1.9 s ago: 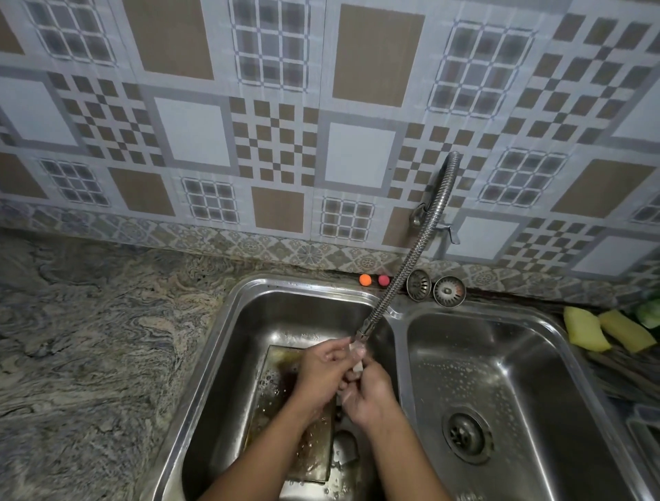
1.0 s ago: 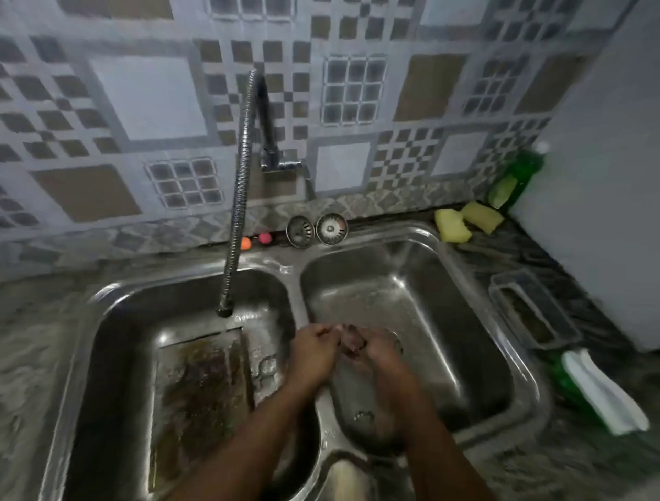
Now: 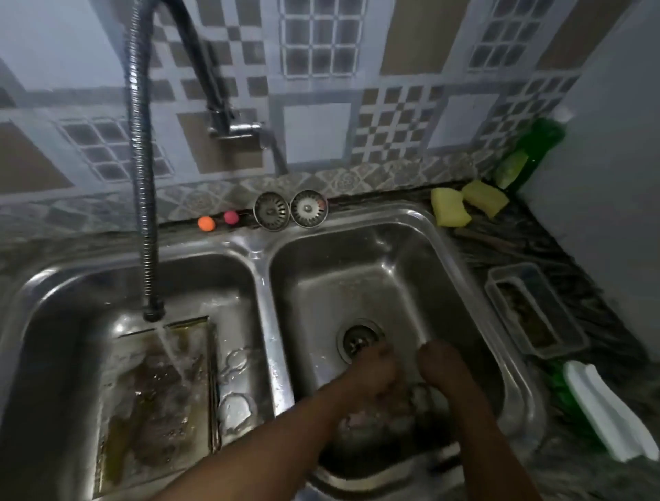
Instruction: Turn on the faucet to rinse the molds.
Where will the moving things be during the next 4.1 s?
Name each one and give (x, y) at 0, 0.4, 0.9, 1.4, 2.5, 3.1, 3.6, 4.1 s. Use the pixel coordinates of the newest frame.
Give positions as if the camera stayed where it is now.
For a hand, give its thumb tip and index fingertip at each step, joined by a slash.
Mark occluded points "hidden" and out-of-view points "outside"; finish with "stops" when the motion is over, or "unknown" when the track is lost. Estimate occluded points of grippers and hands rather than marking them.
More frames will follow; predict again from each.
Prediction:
rounded metal cookie mold: (236, 411) (236, 411) (232, 407) (189, 395) (155, 338) (161, 333) (143, 332) (153, 348)
left hand: (392, 354)/(396, 355) (191, 348)/(201, 358) (154, 388)/(164, 386) (176, 372)/(193, 373) (158, 331)/(165, 329) (156, 308)/(167, 302) (155, 311)/(163, 305) (152, 317)/(167, 322)
right hand: (424, 343)/(424, 347) (218, 349)/(227, 361) (212, 429)/(220, 410) (198, 393)/(180, 396) (162, 319)/(150, 332) (159, 317)/(142, 325) (140, 313)/(125, 323) (163, 328)/(141, 339)

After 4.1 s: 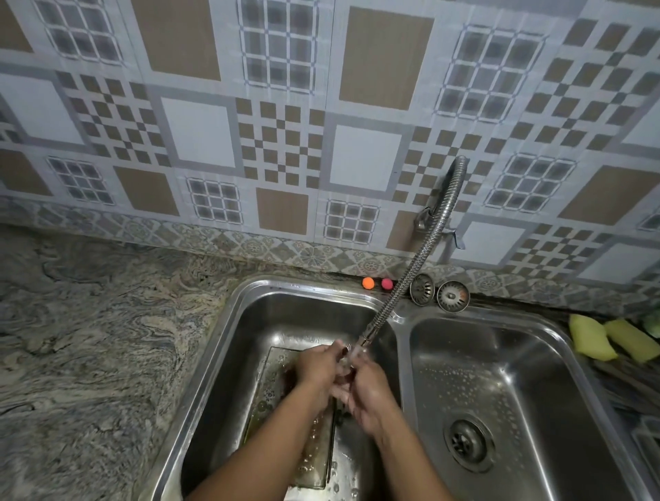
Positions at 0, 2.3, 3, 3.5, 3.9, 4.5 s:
rounded metal cookie mold: (345, 366) (440, 470) stops
shaped metal cookie mold: hidden hidden (346, 401) (348, 376) (351, 373) (351, 369)
left hand: (342, 342)/(348, 349) (384, 374)/(391, 383) (321, 389)/(328, 390) (338, 356)/(353, 360) (348, 351)/(355, 352) (346, 349)/(351, 356)
right hand: (352, 353)/(336, 356) (417, 364)/(411, 359) (345, 395)/(338, 408) (347, 366)/(332, 369) (352, 364)/(336, 369) (343, 380)/(354, 378)

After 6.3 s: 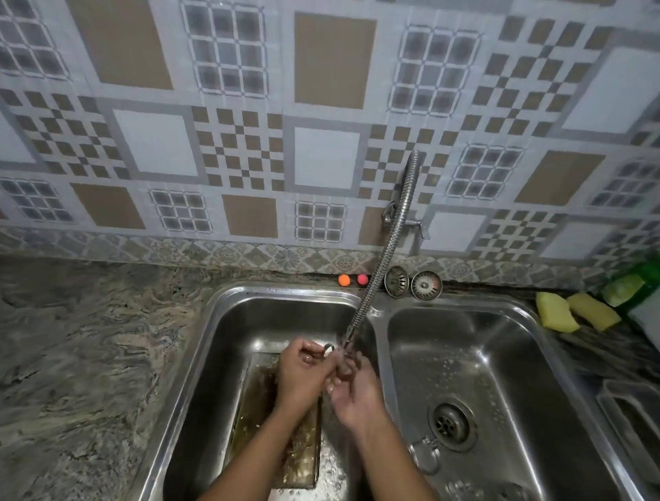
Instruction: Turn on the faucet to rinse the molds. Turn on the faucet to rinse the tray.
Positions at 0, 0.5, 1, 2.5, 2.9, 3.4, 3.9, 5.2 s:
shaped metal cookie mold: (335, 358) (470, 374) (490, 464) (469, 470) (469, 470) (469, 470) (469, 470) hidden
stained rectangular metal tray: (276, 418) (276, 418) (276, 418) (282, 415) (282, 412) (283, 399) (309, 396) (379, 351)
left hand: (343, 356)/(323, 355) (459, 375)/(457, 381) (480, 455)/(484, 469) (244, 415)/(245, 412) (246, 412)/(249, 409) (243, 407)/(241, 399) (279, 387)/(272, 357) (353, 349)/(351, 323)
right hand: (354, 352)/(343, 357) (482, 351)/(469, 360) (509, 446)/(505, 445) (312, 412)/(314, 411) (325, 416)/(317, 413) (325, 392)/(322, 391) (343, 396)/(339, 388) (360, 354)/(363, 328)

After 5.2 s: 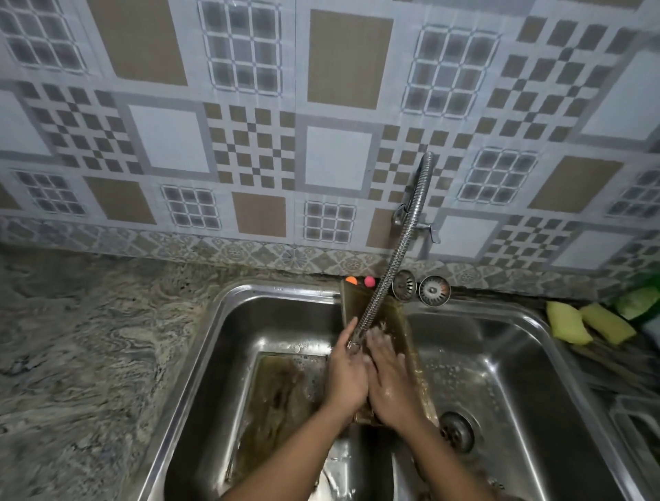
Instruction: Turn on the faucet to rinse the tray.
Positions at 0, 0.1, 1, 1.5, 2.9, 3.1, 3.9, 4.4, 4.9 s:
stained rectangular metal tray: (384, 353) (383, 356) (376, 374) (379, 374) (360, 382) (365, 387) (367, 379) (363, 374) (309, 371)
left hand: (358, 351)/(356, 325) (358, 353)/(356, 326) (351, 360)/(346, 330) (358, 379)/(343, 347) (333, 362)/(328, 331) (336, 363)/(333, 331) (344, 356)/(342, 328) (330, 353)/(331, 326) (308, 378)/(277, 358)
right hand: (365, 356)/(369, 330) (364, 371)/(364, 340) (372, 349)/(376, 331) (405, 358)/(408, 323) (338, 350)/(334, 327) (363, 331)/(362, 334) (379, 357)/(394, 347) (334, 357)/(330, 326) (356, 352)/(347, 367)

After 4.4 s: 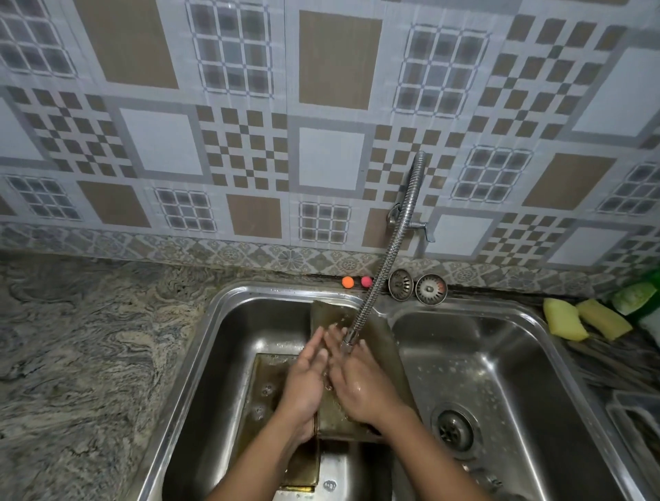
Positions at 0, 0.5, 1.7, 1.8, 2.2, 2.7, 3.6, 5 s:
stained rectangular metal tray: (359, 374) (306, 372) (366, 396) (367, 390) (338, 392) (349, 390) (350, 376) (454, 396)
left hand: (326, 353)/(327, 327) (305, 379)/(273, 359) (332, 372)/(315, 329) (331, 375)/(317, 335) (311, 390)/(307, 352) (317, 363)/(320, 335) (328, 352)/(322, 318) (446, 406)/(437, 381)
right hand: (329, 358)/(325, 327) (351, 353)/(343, 367) (395, 360)/(390, 367) (405, 360)/(402, 370) (378, 372)/(367, 349) (329, 360)/(341, 330) (353, 368)/(358, 337) (490, 398)/(484, 378)

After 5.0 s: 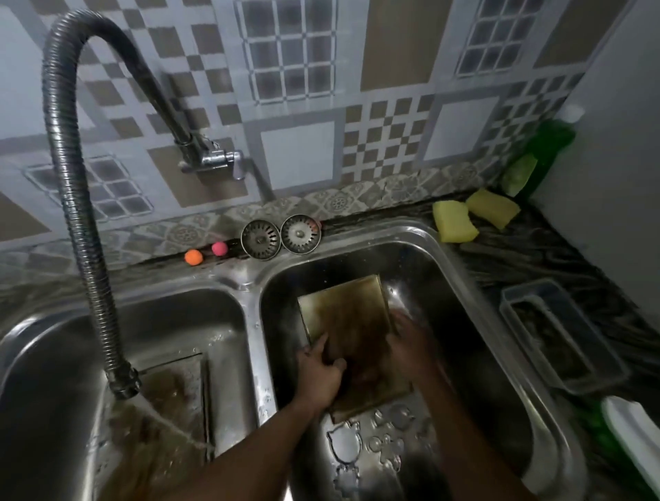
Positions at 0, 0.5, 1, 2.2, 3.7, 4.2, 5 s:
stained rectangular metal tray: (355, 345) (353, 374) (342, 380) stops
stained rectangular metal tray: (150, 444) (150, 444) (150, 444) (159, 448) (158, 407) (159, 409) (209, 371)
left hand: (345, 362)/(335, 335) (344, 363)/(331, 339) (162, 395)/(154, 368) (97, 467)/(89, 471) (101, 444)/(87, 385) (73, 436)/(62, 388) (134, 388)/(130, 351)
right hand: (389, 336)/(381, 315) (384, 353)/(380, 342) (189, 361)/(190, 349) (199, 449)/(198, 440) (185, 423)/(176, 392) (87, 426)/(109, 364) (152, 410)/(171, 348)

